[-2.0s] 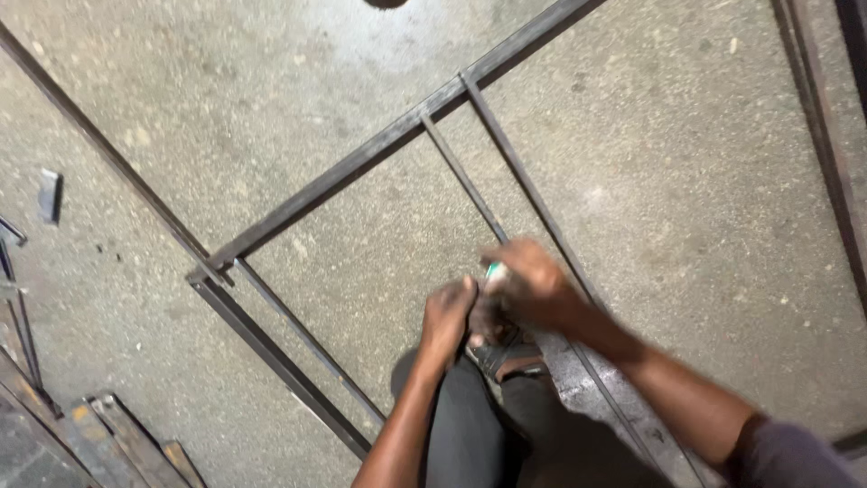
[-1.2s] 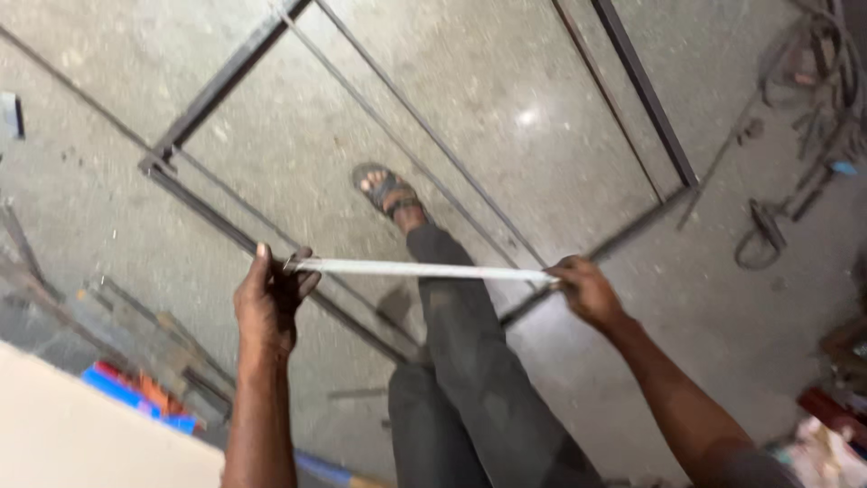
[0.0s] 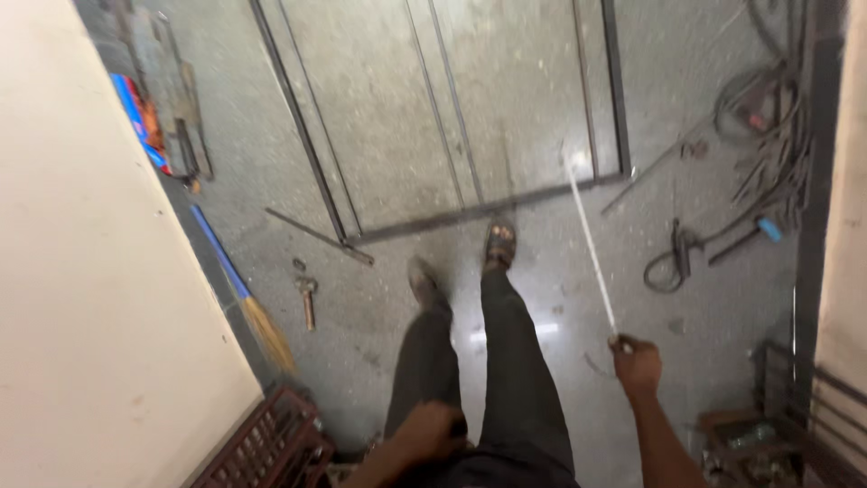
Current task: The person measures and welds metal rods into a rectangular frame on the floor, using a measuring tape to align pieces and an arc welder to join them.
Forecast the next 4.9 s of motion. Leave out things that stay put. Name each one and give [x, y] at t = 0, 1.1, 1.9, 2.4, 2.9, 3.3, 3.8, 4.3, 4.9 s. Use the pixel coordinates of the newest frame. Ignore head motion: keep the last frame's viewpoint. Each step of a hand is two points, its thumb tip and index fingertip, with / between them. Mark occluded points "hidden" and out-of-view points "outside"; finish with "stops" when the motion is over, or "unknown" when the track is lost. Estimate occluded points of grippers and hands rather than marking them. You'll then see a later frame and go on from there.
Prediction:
green tape measure with white blade: [619, 343] [587, 468] [570, 428] [492, 274] [499, 179] [511, 171] [508, 173] [506, 170] [516, 166]
thin square steel rod: [427, 75] [427, 75] [427, 75] [427, 75] [427, 75] [427, 75] [427, 75] [427, 75] [466, 166]
left hand: [466, 443]/[462, 430] outside outside [421, 267]/[429, 272] [409, 198]/[416, 200] [404, 196]/[410, 197] [408, 196]/[415, 197] [426, 199]/[428, 204] [467, 203]/[460, 203]
right hand: [608, 336]/[619, 333] [571, 465]/[582, 453] [555, 426]/[566, 414] [489, 277]/[489, 273] [506, 183]/[503, 180] [528, 176]/[520, 168] [529, 179]/[519, 169] [517, 176]/[511, 171] [515, 176]/[510, 171]

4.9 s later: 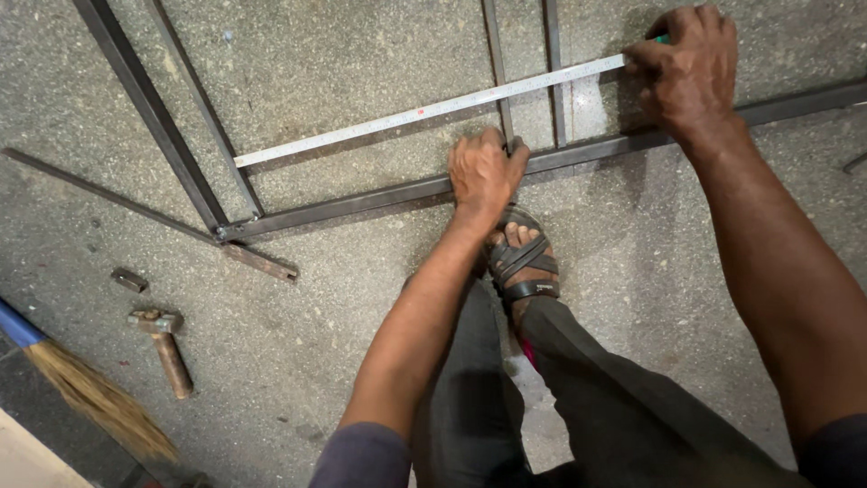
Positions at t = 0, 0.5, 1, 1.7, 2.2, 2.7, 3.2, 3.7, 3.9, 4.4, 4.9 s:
green tape measure with white blade: [653, 49] [653, 46] [654, 44] [653, 43] [647, 51] [647, 51] [646, 51] [647, 47] [655, 41] [601, 85] [492, 154]
thin square steel rod: [497, 65] [493, 72] [491, 74] [490, 76] [490, 80] [489, 80] [487, 80] [487, 76] [487, 71] outside outside
left hand: [520, 148]/[500, 147] [523, 149]/[503, 148] [518, 149]/[501, 150] [517, 148]/[500, 148] [515, 147]/[500, 148] [515, 148]/[501, 147] [511, 147]/[499, 149] [513, 147]/[498, 148] [513, 147]/[495, 147] [522, 146]/[494, 126] [515, 160]/[494, 135]
right hand: [642, 79]/[634, 63] [641, 81]/[632, 66] [650, 75]/[636, 64] [648, 70]/[637, 60] [653, 71]/[639, 63] [655, 68]/[642, 62] [653, 66]/[639, 59] [652, 63]/[638, 60] [648, 69]/[636, 54] [577, 88]/[582, 76] [562, 113]/[556, 119]

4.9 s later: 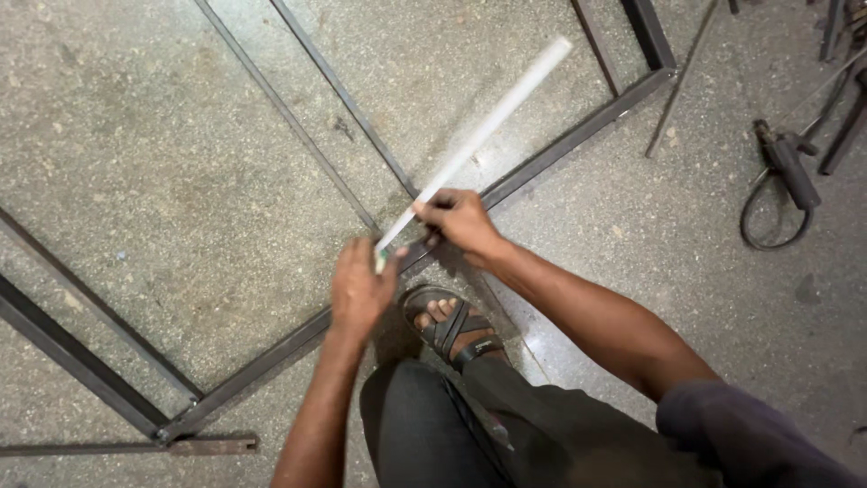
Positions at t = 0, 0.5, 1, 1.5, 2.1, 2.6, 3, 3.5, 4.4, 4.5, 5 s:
green tape measure with white blade: [381, 259] [315, 261] [322, 250] [438, 169] [453, 152] [449, 154] [447, 159] [446, 161] [455, 156] [449, 164] [315, 260]
rusty brown steel rod: [596, 47] [596, 47] [596, 47] [596, 47] [610, 3] [608, 2] outside outside [608, 2] [601, 41] [601, 41]
left hand: [401, 256]/[379, 242] [329, 255]/[316, 254] [338, 244]/[325, 243] [453, 160]/[441, 161] [466, 145]/[455, 148] [463, 148]/[450, 153] [461, 152]/[447, 155] [460, 155]/[449, 156] [472, 145]/[460, 146] [466, 154]/[454, 153] [334, 252]/[322, 254]
right hand: [417, 209]/[417, 213] [469, 154]/[467, 164] [497, 134]/[496, 142] [539, 114]/[535, 125] [600, 98]/[619, 85] [606, 92]/[621, 84] [611, 88]/[623, 82] [608, 89]/[619, 84] [610, 87]/[627, 77] [610, 92]/[624, 79] [441, 178]/[436, 168]

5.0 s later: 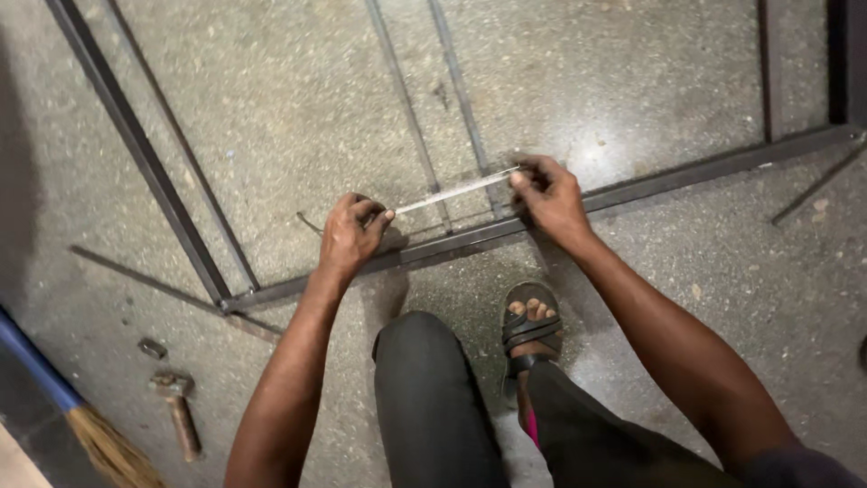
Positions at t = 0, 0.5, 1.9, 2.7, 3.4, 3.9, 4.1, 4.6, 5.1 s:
green tape measure with white blade: [373, 217] [344, 239] [389, 201] stops
thin square steel rod: [463, 106] [463, 106] [463, 106] [475, 129] [474, 137] stops
left hand: [392, 215]/[382, 212] [360, 232]/[352, 228] [403, 201]/[398, 197] stops
right hand: [516, 177]/[516, 165] [518, 160]/[519, 167] [674, 106]/[661, 127] [492, 206]/[507, 207] [489, 203]/[505, 210] stops

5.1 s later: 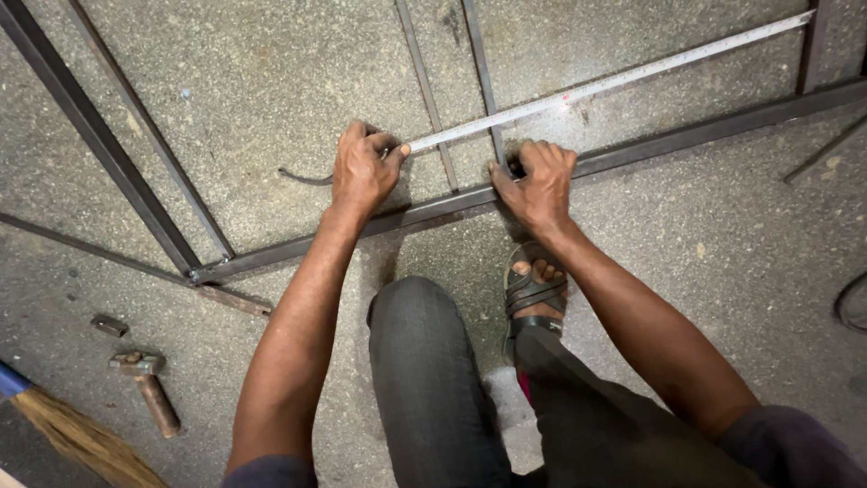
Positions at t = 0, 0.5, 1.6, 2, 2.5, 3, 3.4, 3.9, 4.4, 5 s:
green tape measure with white blade: [387, 152] [388, 150] [407, 192] [347, 192] [346, 182] [348, 181] [348, 181] [311, 185] outside hidden
thin square steel rod: [485, 81] [487, 83] [484, 84] [484, 84] [490, 95] [494, 100] [496, 99] outside stops
left hand: [409, 151]/[398, 150] [409, 152]/[398, 150] [426, 193]/[419, 187] [369, 189]/[359, 185] [364, 180]/[353, 176] [367, 178]/[356, 176] [367, 180]/[356, 176] [333, 176]/[321, 174] outside unknown
right hand: [494, 163]/[511, 167] [495, 165]/[513, 160] [479, 175]/[488, 163] [496, 150]/[497, 145] [510, 145]/[508, 132] [506, 148]/[506, 137] [507, 148]/[506, 136] [573, 56]/[612, 6] [572, 39]/outside [575, 47]/outside

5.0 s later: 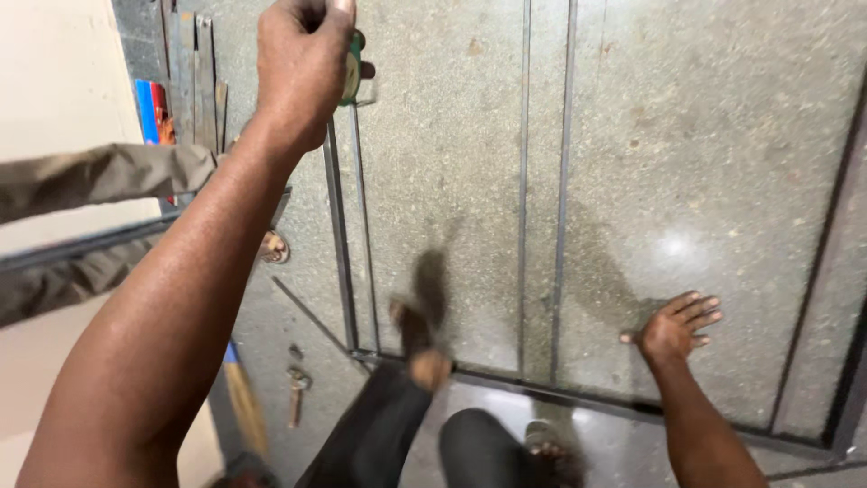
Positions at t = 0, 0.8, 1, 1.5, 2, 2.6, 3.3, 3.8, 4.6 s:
green tape measure with white blade: [348, 68] outside outside outside outside outside outside outside outside
thin square steel rod: [524, 169] [524, 169] [524, 169] [524, 169] [558, 124] [544, 105] [538, 56] outside outside
left hand: outside/[358, 31] outside outside outside outside outside outside outside outside
right hand: [622, 331]/[702, 294] [649, 300]/[711, 276] [626, 207]/[672, 185] outside outside outside outside outside unknown

